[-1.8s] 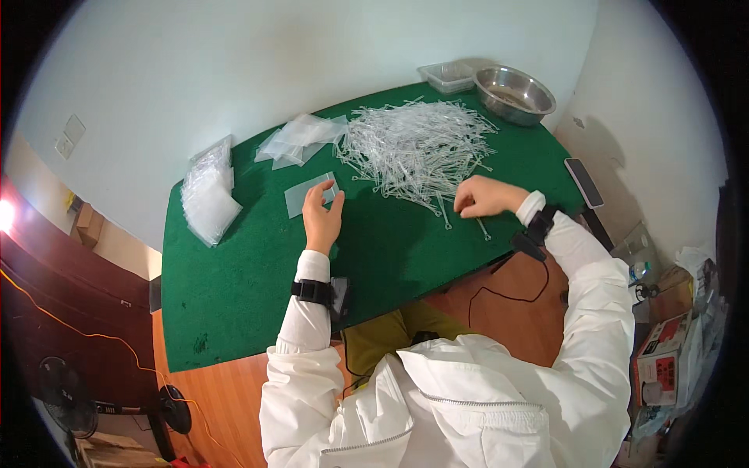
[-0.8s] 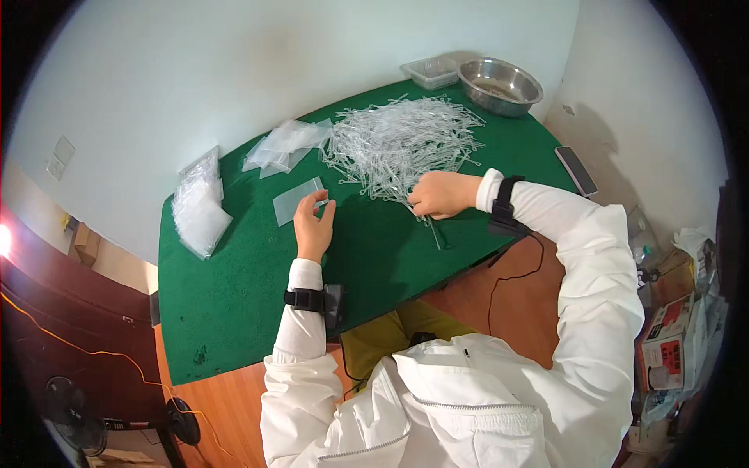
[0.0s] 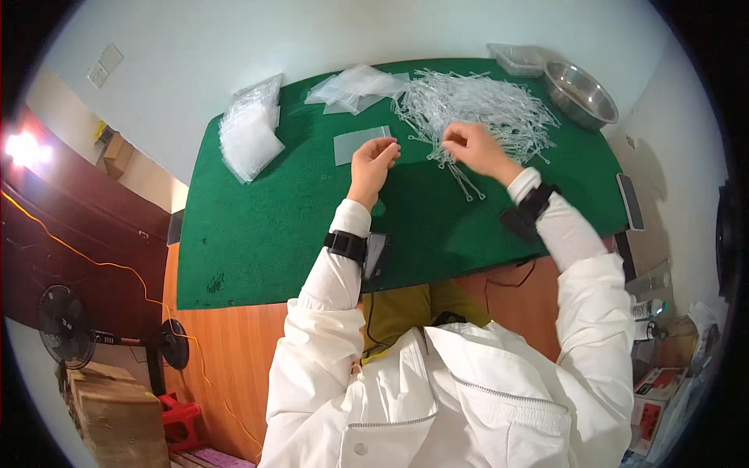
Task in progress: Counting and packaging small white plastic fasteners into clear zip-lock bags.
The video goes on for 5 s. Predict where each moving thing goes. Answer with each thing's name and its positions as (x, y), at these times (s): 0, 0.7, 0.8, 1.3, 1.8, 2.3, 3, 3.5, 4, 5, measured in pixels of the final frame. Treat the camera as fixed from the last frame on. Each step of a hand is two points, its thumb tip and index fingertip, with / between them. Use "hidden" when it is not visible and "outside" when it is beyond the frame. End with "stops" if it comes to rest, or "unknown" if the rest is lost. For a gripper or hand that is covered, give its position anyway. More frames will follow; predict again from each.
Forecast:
bundle of white plastic fasteners: hidden (397, 151) (397, 151) (332, 153) (354, 147) (367, 152) (399, 171) (410, 170) (412, 169) (345, 149)
white plastic loop fastener: hidden hidden hidden hidden (437, 158) (441, 145) (421, 183) hidden hidden hidden
left hand: (393, 144)/(395, 141) (387, 139)/(404, 140) (385, 137)/(400, 142) (325, 142)/(335, 142) (350, 137)/(362, 141) (365, 142)/(376, 149) (397, 155)/(413, 162) (410, 162)/(426, 171) (411, 161)/(422, 175) (334, 141)/(353, 145)
right hand: (444, 147)/(447, 149) (403, 170)/(401, 172) (403, 171)/(397, 166) (438, 166)/(448, 165) (441, 166)/(441, 157) (443, 153)/(443, 149) (423, 154)/(419, 154) (419, 157)/(416, 158) (419, 159)/(417, 161) (454, 152)/(455, 149)

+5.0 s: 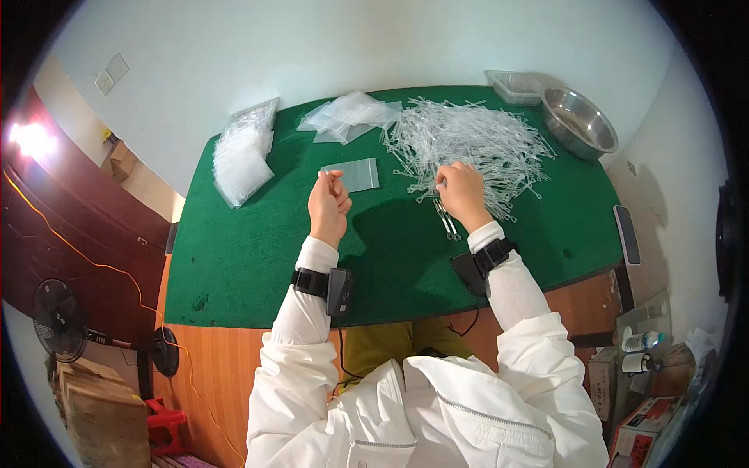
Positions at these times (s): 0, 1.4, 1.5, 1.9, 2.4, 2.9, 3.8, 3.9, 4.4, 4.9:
bundle of white plastic fasteners: (329, 180) (373, 189) (373, 189) (377, 190) (377, 190) (356, 183) (327, 181) (328, 180) (331, 178) (347, 178)
white plastic loop fastener: hidden hidden hidden hidden hidden hidden (451, 222) (453, 222) (451, 199) (452, 176)
left hand: (318, 171)/(337, 176) (359, 174)/(378, 177) (359, 174)/(378, 176) (361, 175)/(383, 176) (362, 177)/(385, 178) (349, 172)/(366, 179) (319, 171)/(334, 181) (321, 171)/(335, 181) (324, 171)/(339, 176) (342, 171)/(357, 178)
right hand: (441, 185)/(442, 181) (387, 201)/(388, 203) (387, 201)/(388, 200) (392, 200)/(395, 189) (385, 206)/(387, 189) (390, 204)/(391, 193) (444, 216)/(454, 209) (444, 217)/(452, 211) (441, 181)/(448, 182) (449, 164)/(452, 167)

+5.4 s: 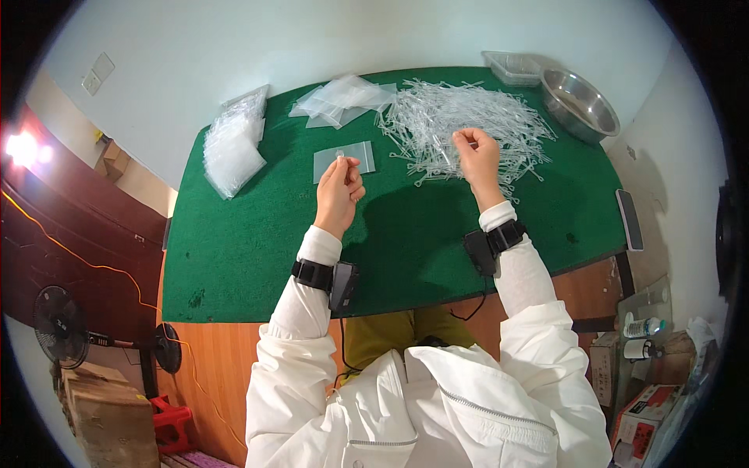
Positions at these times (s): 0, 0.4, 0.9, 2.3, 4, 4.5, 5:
bundle of white plastic fasteners: (344, 163) (347, 162) (347, 161) (373, 171) (333, 167) (324, 160) (377, 179)
white plastic loop fastener: (458, 146) (437, 139) (383, 171) (378, 179) hidden hidden hidden
white plastic loop fastener: hidden hidden hidden hidden (439, 154) (397, 173) (379, 212)
left hand: (341, 157)/(354, 164) (343, 156)/(358, 162) (345, 155)/(361, 157) (367, 159)/(386, 160) (329, 158)/(341, 165) (326, 156)/(339, 159) (376, 170)/(390, 181)
right hand: (454, 135)/(454, 135) (442, 139)/(439, 130) (406, 168)/(407, 167) (384, 197)/(382, 188) (442, 151)/(450, 152) (415, 162)/(414, 165) (399, 198)/(397, 196)

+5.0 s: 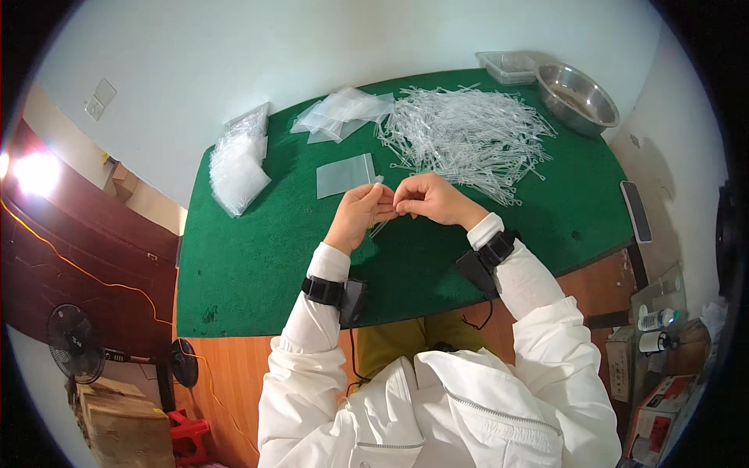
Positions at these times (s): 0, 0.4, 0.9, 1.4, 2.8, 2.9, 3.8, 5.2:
bundle of white plastic fasteners: (379, 191) (394, 200) (393, 197) (396, 195) (346, 180) (345, 180) (343, 177) (375, 185)
left hand: (378, 182)/(392, 192) (393, 192)/(406, 206) (394, 191)/(408, 201) (397, 194)/(411, 199) (346, 175)/(357, 172) (344, 174)/(356, 174) (340, 171)/(354, 168) (369, 177)/(389, 178)
right hand: (401, 208)/(399, 206) (405, 190)/(407, 184) (404, 185)/(402, 178) (405, 185)/(401, 181) (430, 177)/(432, 177) (428, 174)/(431, 174) (416, 178)/(415, 175) (389, 197)/(390, 199)

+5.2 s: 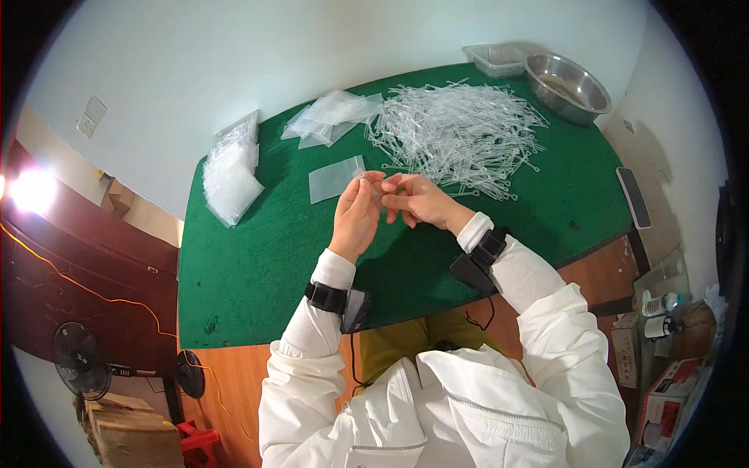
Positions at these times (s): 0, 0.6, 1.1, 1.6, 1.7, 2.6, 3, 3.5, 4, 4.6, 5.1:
bundle of white plastic fasteners: (367, 187) (308, 187) (311, 186) (317, 184) (321, 183) (369, 190) (368, 190) (362, 185) (392, 206) (389, 202) (387, 199)
white plastic loop fastener: hidden hidden (426, 175) (388, 171) (390, 166) (373, 192) hidden hidden hidden hidden hidden
left hand: (362, 179)/(382, 179) (305, 180)/(318, 179) (306, 179)/(320, 183) (313, 176)/(330, 178) (317, 175)/(333, 178) (357, 177)/(379, 174) (356, 178)/(377, 177) (357, 177)/(376, 177) (393, 195)/(411, 196) (388, 187)/(408, 188) (385, 186)/(404, 187)
right hand: (382, 198)/(384, 200) (425, 166)/(430, 165) (431, 175)/(436, 173) (405, 177)/(411, 181) (404, 174)/(408, 178) (381, 198)/(385, 209) (381, 206)/(388, 215) (392, 193)/(392, 194) (396, 187)/(397, 186) (394, 184)/(396, 182) (394, 183)/(393, 177)

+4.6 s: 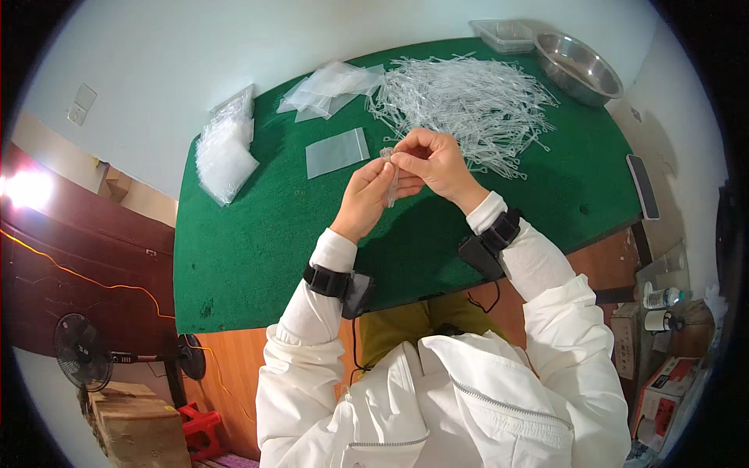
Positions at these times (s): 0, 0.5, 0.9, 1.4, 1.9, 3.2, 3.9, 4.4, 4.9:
bundle of white plastic fasteners: (390, 177) (388, 173) (347, 154) (347, 157) (350, 160) (353, 162) (365, 162) (348, 166) (332, 161)
white plastic loop fastener: hidden hidden hidden (423, 152) (420, 162) (373, 149) (370, 165) hidden hidden
left hand: (389, 160)/(411, 162) (386, 160)/(406, 161) (346, 147)/(361, 148) (343, 147)/(355, 153) (344, 148)/(357, 156) (339, 148)/(354, 146) (350, 148)/(368, 146) (327, 147)/(341, 147) (321, 149)/(335, 155)
right hand: (396, 158)/(398, 155) (396, 157)/(394, 150) (433, 137)/(433, 136) (436, 144)/(434, 138) (423, 159)/(423, 156) (400, 147)/(403, 148) (383, 177)/(389, 178) (389, 170)/(391, 173) (432, 143)/(433, 136)

